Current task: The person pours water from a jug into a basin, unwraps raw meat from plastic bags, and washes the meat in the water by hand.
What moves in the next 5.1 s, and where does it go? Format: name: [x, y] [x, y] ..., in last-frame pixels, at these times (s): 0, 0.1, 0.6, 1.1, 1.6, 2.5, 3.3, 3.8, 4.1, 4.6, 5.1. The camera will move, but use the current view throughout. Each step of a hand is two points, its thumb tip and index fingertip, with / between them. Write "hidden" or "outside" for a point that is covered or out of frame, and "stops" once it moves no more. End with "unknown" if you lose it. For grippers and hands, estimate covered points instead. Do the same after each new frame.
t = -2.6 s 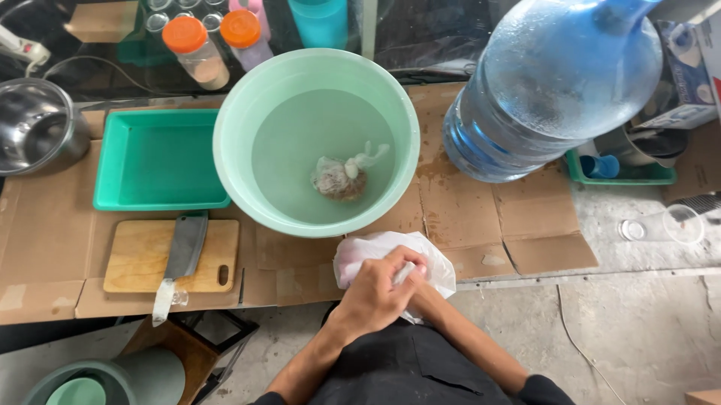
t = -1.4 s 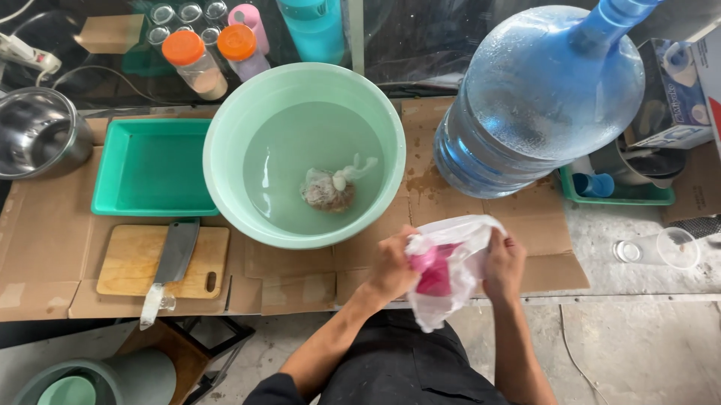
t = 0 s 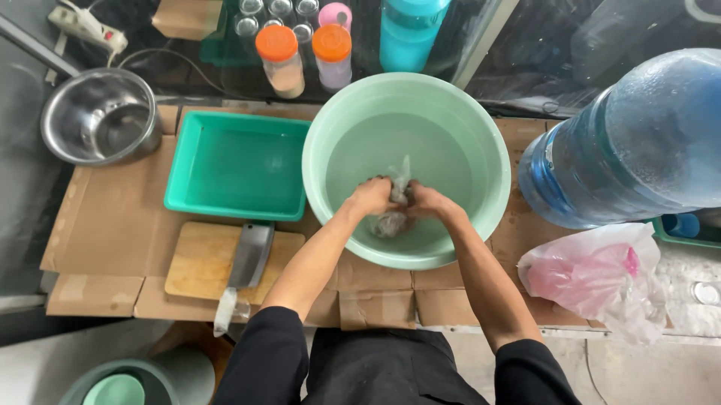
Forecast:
clear plastic bag: [393, 208] [390, 208] [387, 204] [384, 203] [386, 200] [385, 213] [385, 210] [384, 199] [385, 209] [390, 188] [387, 205]
piece of raw meat: [391, 223] [386, 223] [386, 218] [383, 219] [385, 216] [382, 227] [383, 225] [379, 212] [382, 223] [391, 202] [385, 218]
left hand: [400, 208]/[389, 190] [395, 207]/[387, 191] [385, 196]/[385, 189] [385, 189]/[381, 188] [391, 196]/[385, 179] [388, 200]/[383, 189] [386, 193]/[382, 189] [389, 188]/[387, 179] [389, 190]/[387, 185] [386, 188]/[385, 176] [383, 195]/[384, 187]
right hand: [405, 210]/[409, 185] [395, 209]/[402, 191] [399, 203]/[396, 190] [396, 206]/[396, 191] [399, 199]/[401, 189] [395, 206]/[394, 194] [391, 202]/[388, 187] [395, 195]/[397, 184] [394, 200]/[393, 189] [400, 191]/[396, 183] [392, 200]/[388, 190]

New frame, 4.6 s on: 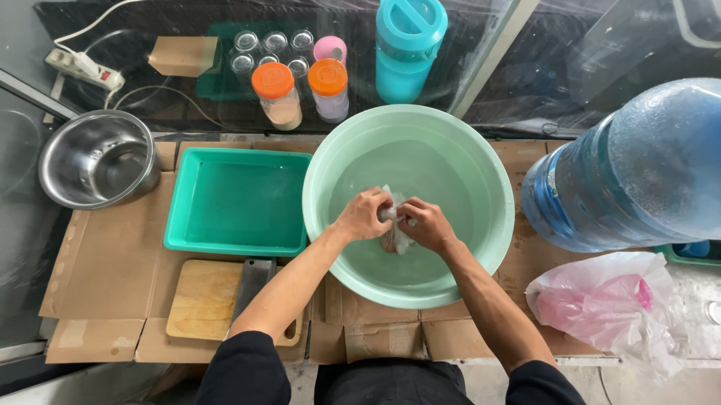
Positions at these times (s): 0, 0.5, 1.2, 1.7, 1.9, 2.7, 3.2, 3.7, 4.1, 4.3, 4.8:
clear plastic bag: [393, 224] [390, 240] [381, 237] [385, 234] [385, 220] [377, 231] [376, 227] [383, 232] [380, 230] [380, 224] [385, 221]
piece of raw meat: [395, 237] [389, 253] [380, 248] [386, 247] [384, 233] [376, 242] [375, 237] [384, 244] [377, 240] [382, 234] [387, 232]
left hand: [388, 219]/[387, 207] [386, 226]/[386, 218] [380, 219]/[372, 225] [386, 222]/[377, 220] [381, 223]/[373, 215] [377, 220]/[377, 213] [376, 212]/[374, 208] [381, 217]/[381, 211] [377, 211]/[378, 198] stops
right hand: [402, 222]/[399, 214] [395, 230]/[391, 220] [386, 231]/[388, 222] [391, 227]/[395, 220] [393, 219]/[403, 212] [390, 230]/[389, 217] [386, 227]/[386, 214] [395, 224]/[393, 215] [385, 231]/[391, 220] [385, 223]/[387, 216] [390, 222]/[394, 216]

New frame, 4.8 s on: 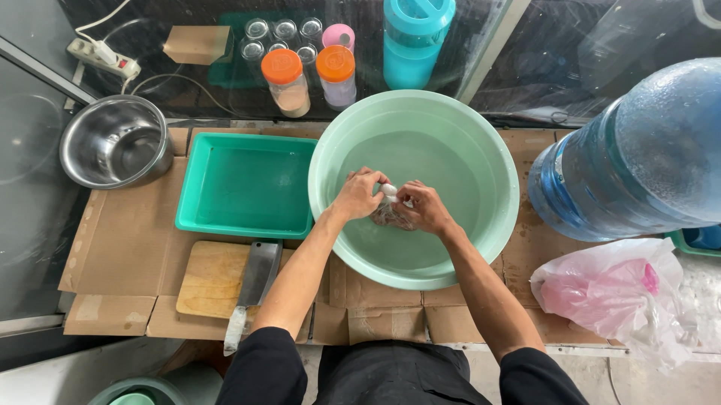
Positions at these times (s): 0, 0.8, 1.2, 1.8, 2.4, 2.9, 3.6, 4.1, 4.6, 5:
clear plastic bag: [390, 206] [392, 212] [394, 207] [403, 198] [405, 200] [390, 194] [403, 194] [406, 195] [395, 184] [395, 186]
piece of raw meat: [392, 216] [394, 222] [395, 219] [403, 213] [405, 214] [388, 219] [404, 211] [407, 211] [400, 194] [398, 200]
left hand: [382, 193]/[386, 185] [385, 198]/[387, 189] [381, 197]/[386, 190] [392, 199]/[386, 177] [403, 191]/[393, 180] [398, 181]/[390, 167] [380, 179]/[371, 180] [394, 223]/[392, 192] [390, 202]/[378, 185] [390, 200]/[380, 191]
right hand: [395, 206]/[399, 201] [403, 204]/[398, 199] [407, 206]/[401, 204] [425, 177]/[422, 169] [416, 193]/[426, 201] [391, 208]/[397, 196] [427, 179]/[428, 189] [431, 181]/[445, 179] [413, 199]/[423, 181] [415, 185]/[422, 181]

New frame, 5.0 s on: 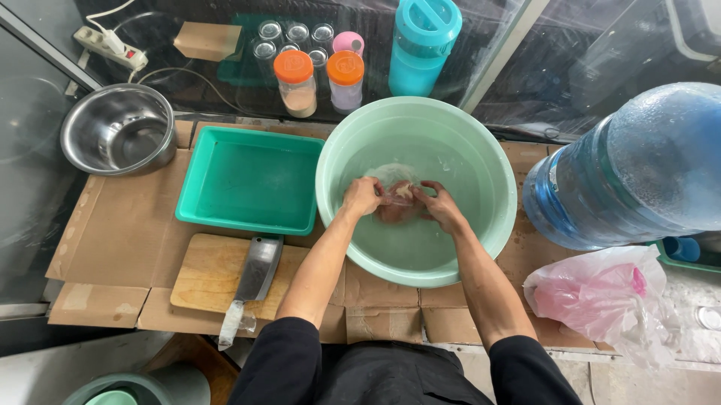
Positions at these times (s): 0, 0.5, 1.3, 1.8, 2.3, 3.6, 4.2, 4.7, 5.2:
clear plastic bag: [394, 189] [391, 190] [391, 196] [386, 202] [385, 206] [399, 206] [405, 194] [400, 187] [423, 174]
piece of raw meat: [397, 202] [395, 199] [398, 210] [391, 223] [390, 229] [399, 214] [406, 206] [404, 205] [409, 198]
left hand: [389, 202]/[379, 193] [374, 187]/[371, 176] [380, 205]/[379, 207] [389, 216]/[385, 206] [384, 223]/[384, 211] [417, 181]/[412, 183] [409, 169]/[402, 174] [402, 197]/[394, 184] [409, 179]/[408, 176]
right hand: [414, 188]/[421, 186] [407, 189]/[423, 184] [406, 193]/[416, 182] [403, 218]/[397, 200] [393, 219]/[387, 212] [418, 185]/[416, 185] [428, 178]/[421, 184] [419, 167]/[415, 171] [432, 172]/[446, 156]

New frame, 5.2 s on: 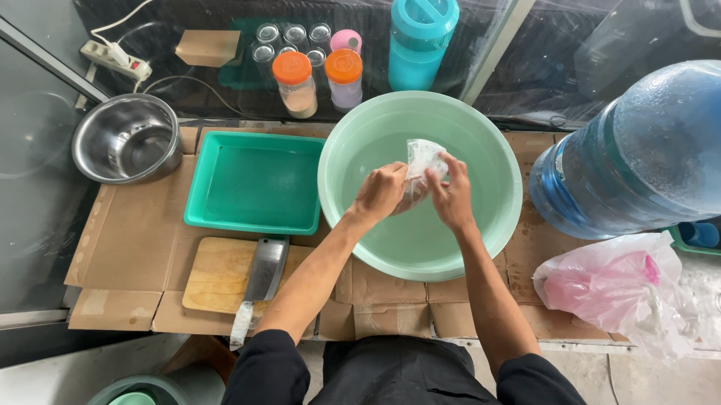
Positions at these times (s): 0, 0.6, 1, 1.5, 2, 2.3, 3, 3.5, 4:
clear plastic bag: [420, 171] [398, 193] [405, 182] [414, 173] [414, 168] [416, 165] [402, 159] [406, 164] [411, 149]
piece of raw meat: [408, 196] [395, 214] [398, 209] [406, 205] [412, 210] [413, 211] [402, 206] [412, 216] [411, 211]
left hand: [407, 177]/[406, 174] [417, 170]/[405, 173] [414, 151]/[416, 151] [412, 147]/[412, 145] [424, 212]/[400, 165] [427, 206]/[412, 175] [409, 169]/[399, 166] [404, 166]/[397, 159] [418, 155]/[411, 146]
right hand: [429, 169]/[443, 151] [408, 194]/[413, 196] [410, 195]/[428, 169] [426, 176]/[427, 166] [432, 164]/[433, 162] [428, 161]/[431, 159] [422, 185]/[430, 188] [431, 171]/[431, 181] [441, 163]/[438, 167]

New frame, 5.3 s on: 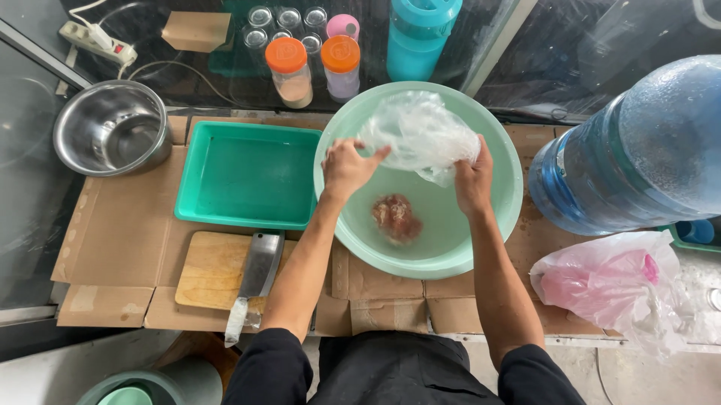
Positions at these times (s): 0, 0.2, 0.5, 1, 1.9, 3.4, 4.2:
clear plastic bag: [419, 136] [418, 152] [417, 157] [413, 157] [426, 163] [454, 125] [442, 118]
left hand: [385, 153]/[353, 132] [404, 190]/[376, 118] [415, 178]/[398, 138] [400, 161]/[389, 139] [414, 179]/[396, 148] [493, 91]/[472, 66] [437, 40]/[428, 35]
right hand: [453, 153]/[451, 138] [443, 156]/[440, 145] [431, 162]/[440, 137] [432, 175]/[431, 158] [423, 175]/[421, 166] [440, 151]/[445, 122] [423, 167]/[417, 163]

